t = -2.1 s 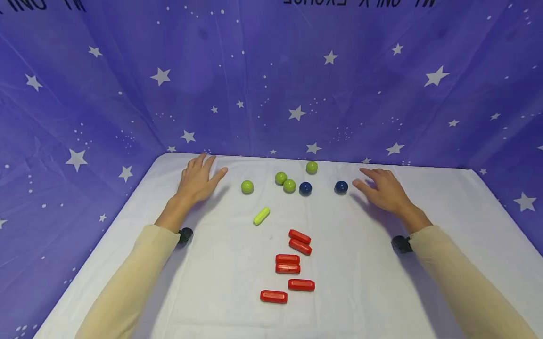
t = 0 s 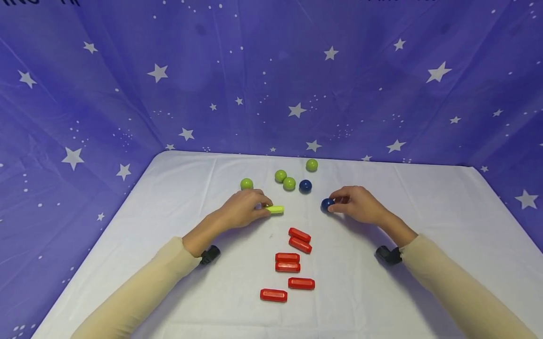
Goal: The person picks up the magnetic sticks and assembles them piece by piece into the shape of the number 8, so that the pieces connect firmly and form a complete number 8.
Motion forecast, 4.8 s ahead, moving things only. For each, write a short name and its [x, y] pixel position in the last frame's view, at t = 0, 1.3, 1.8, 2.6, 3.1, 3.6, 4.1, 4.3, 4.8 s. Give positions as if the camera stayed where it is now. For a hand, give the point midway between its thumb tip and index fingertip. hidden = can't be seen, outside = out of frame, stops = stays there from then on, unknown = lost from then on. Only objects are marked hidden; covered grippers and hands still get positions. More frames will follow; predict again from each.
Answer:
lime green magnetic stick: [273, 210] [297, 211] stops
dark blue ball: [327, 205] [313, 211] stops
green ball: [246, 185] [246, 185] [246, 185] [246, 185] [248, 184] [265, 200] [278, 212] stops
left hand: [270, 211] [293, 214] [292, 213] [249, 174] [249, 182] [265, 199] [279, 213] stops
right hand: [328, 205] [314, 213] stops

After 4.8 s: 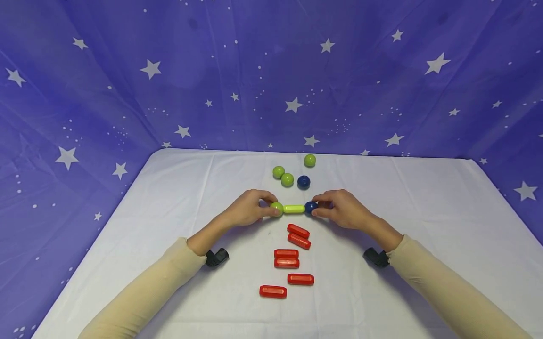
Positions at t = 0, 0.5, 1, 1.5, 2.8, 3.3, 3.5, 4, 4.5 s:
red magnetic stick: [299, 231] [299, 231] [299, 231] [299, 231] [287, 223] [260, 210] [260, 211] [269, 219] [274, 222]
left hand: [278, 210] [278, 210] [280, 203] [295, 229] [281, 226] [254, 213] [255, 214] [269, 221] [275, 222]

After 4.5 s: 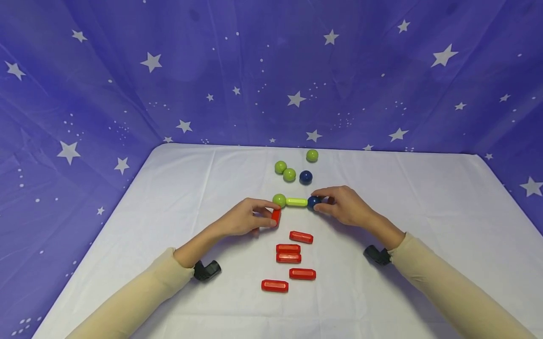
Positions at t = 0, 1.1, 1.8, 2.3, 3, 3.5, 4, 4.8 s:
green ball: [280, 167] [280, 167] [280, 167] [280, 167] [280, 168] [279, 190] [278, 225] [277, 235]
left hand: [277, 218] [280, 218] [272, 169] [279, 165] [279, 166] [278, 189] [278, 226] [278, 229]

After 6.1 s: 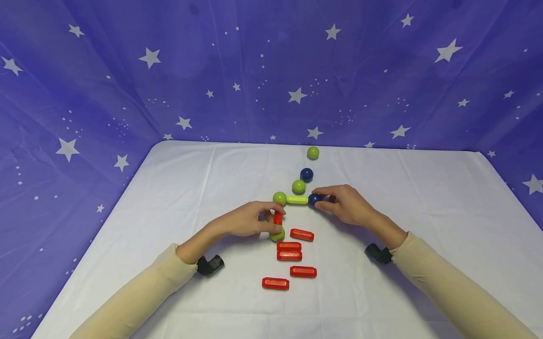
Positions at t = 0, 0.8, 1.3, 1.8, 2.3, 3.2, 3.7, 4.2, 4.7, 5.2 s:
right hand: [313, 201] [313, 201] [310, 224] [305, 241] [305, 240] [300, 238] [309, 211] [314, 174] [306, 174] [309, 174]

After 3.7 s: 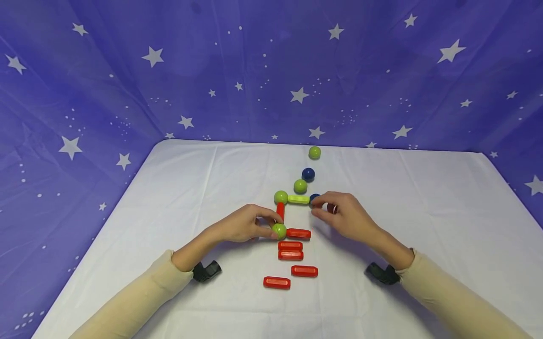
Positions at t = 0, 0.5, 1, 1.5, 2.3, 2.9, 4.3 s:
dark blue ball: [308, 174] [308, 174] [307, 175] [311, 174] [321, 220] [319, 238] [319, 234]
right hand: [311, 211] [316, 174] [308, 174] [311, 174] [322, 223] [320, 240] [315, 244]

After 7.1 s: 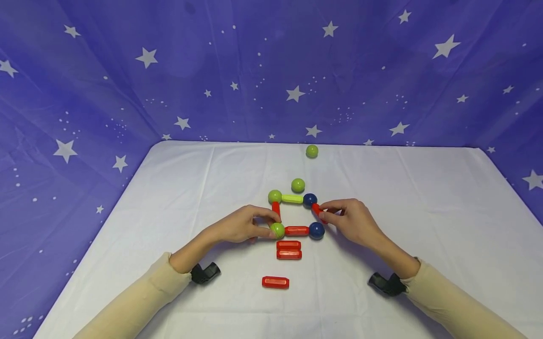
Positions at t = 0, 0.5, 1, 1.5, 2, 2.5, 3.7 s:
right hand: [319, 215] [316, 219] [316, 216] [313, 214] [311, 218] [311, 218] [314, 235]

